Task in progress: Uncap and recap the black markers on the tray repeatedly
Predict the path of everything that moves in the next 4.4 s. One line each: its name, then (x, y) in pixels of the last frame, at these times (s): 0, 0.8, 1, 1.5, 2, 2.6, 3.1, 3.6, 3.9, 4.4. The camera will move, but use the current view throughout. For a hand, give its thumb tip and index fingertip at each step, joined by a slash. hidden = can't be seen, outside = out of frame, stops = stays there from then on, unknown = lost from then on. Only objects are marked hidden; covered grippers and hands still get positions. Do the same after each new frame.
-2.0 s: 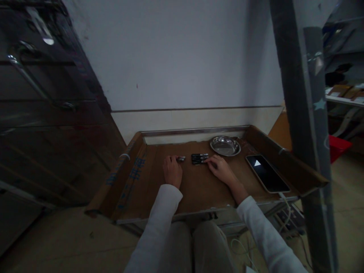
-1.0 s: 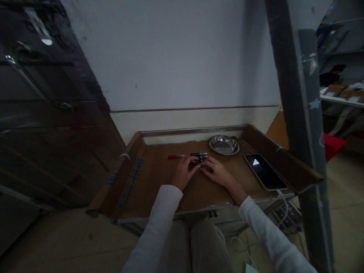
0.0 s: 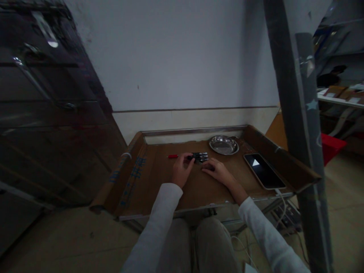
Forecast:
red-capped marker: (176, 156) (176, 156) (176, 156) (176, 156) (179, 157) (197, 163) (198, 163) (199, 163) (198, 164) (201, 166)
left hand: (194, 160)/(192, 156) (199, 166)/(202, 165) (200, 166)/(201, 167) (195, 163)/(196, 164) (178, 158)/(179, 157) (199, 165)/(199, 159) (197, 162)/(196, 155) (194, 160)/(195, 151) (193, 159)/(194, 154) (200, 168)/(200, 169)

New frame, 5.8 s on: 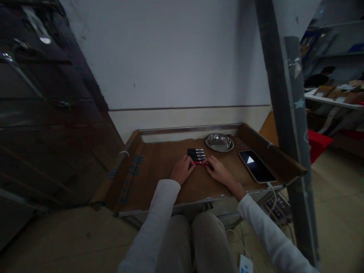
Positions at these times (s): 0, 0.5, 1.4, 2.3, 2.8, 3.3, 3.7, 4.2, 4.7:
left hand: (194, 166)/(193, 165) (192, 161)/(191, 161) (179, 159)/(176, 154) (190, 161)/(192, 159) (196, 165)/(196, 164) (197, 162)/(197, 161) (197, 159)/(198, 158) (198, 161)/(199, 157) (201, 166)/(202, 162)
right hand: (208, 166)/(204, 165) (210, 160)/(208, 158) (211, 161)/(209, 159) (209, 163)/(204, 162) (207, 164)/(204, 162) (206, 158)/(205, 158) (204, 159)/(202, 159) (203, 161)/(200, 160) (210, 156)/(207, 155)

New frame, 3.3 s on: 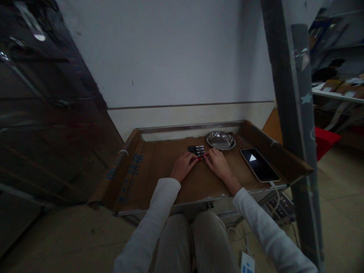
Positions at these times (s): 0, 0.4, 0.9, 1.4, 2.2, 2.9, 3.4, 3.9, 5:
red-capped marker: (199, 159) (198, 157) (198, 156) (201, 159) (200, 156) (177, 154) stops
left hand: (196, 161)/(197, 160) (197, 158)/(198, 157) (198, 160)/(199, 156) (201, 165)/(203, 161) (200, 160)/(200, 157) (179, 154)/(181, 154) (181, 155)/(182, 153) (183, 155)/(185, 150) (197, 162)/(196, 161)
right hand: (206, 157)/(205, 157) (204, 158)/(202, 158) (203, 160)/(199, 159) (210, 154)/(207, 154) (206, 159)/(202, 150) (208, 162)/(200, 155) (209, 162)/(202, 158) stops

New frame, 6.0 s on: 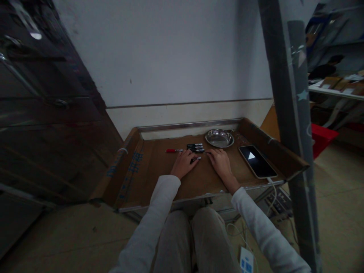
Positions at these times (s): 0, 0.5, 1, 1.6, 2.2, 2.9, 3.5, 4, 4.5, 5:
black marker: (195, 159) (195, 155) (176, 153) stops
black marker: (197, 151) (197, 151) (197, 151) (197, 151) (197, 151) (197, 152) (197, 152) (198, 152) (196, 155) (181, 152)
left hand: (198, 160)/(197, 157) (197, 157)/(197, 154) (180, 154)/(179, 152) (180, 154)/(180, 151) (180, 152)/(179, 150) (192, 156)/(193, 155) (197, 158)/(197, 158) (198, 159)/(200, 149) (199, 158)/(199, 156) (187, 153)/(185, 151)
right hand: (209, 155)/(207, 154) (203, 159)/(199, 148) (206, 158)/(203, 143) (206, 159)/(200, 148) (206, 158)/(200, 151) (205, 157)/(203, 153) (202, 159)/(201, 157) (206, 155)/(202, 153) (207, 155)/(204, 153) (204, 157)/(200, 146)

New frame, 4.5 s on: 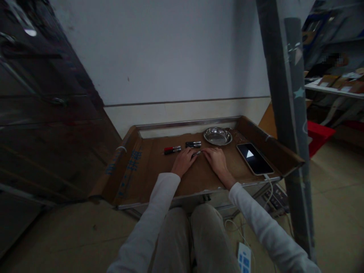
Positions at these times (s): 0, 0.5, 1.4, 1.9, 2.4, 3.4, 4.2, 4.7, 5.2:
black marker: (195, 153) (179, 150) (174, 154) (171, 155) stops
black marker: (193, 146) (193, 146) (193, 146) (193, 146) (194, 145) (194, 146) (194, 148) (177, 154) (177, 157)
left hand: (197, 156)/(197, 154) (185, 151)/(183, 149) (178, 155)/(180, 152) (189, 154)/(191, 151) (192, 151)/(192, 149) (195, 152)/(198, 144) (197, 151)/(197, 147) (182, 155)/(181, 153) (182, 158)/(182, 155)
right hand: (205, 153)/(202, 151) (202, 155)/(198, 144) (202, 150)/(200, 149) (202, 150)/(202, 149) (202, 150)/(202, 149) (203, 149)/(200, 147) (204, 149)/(199, 145) (203, 152)/(197, 145) (201, 150)/(196, 144)

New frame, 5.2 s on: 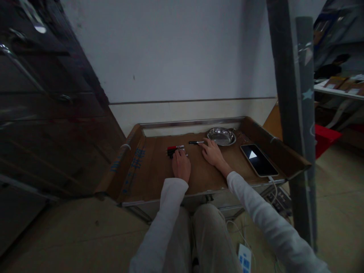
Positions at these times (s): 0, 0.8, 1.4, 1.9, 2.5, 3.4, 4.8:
left hand: (185, 157)/(185, 154) (189, 154)/(187, 150) (192, 147)/(192, 145) (197, 148)/(197, 148) (197, 148)/(198, 147) (199, 146)/(200, 145) (201, 144)/(201, 143)

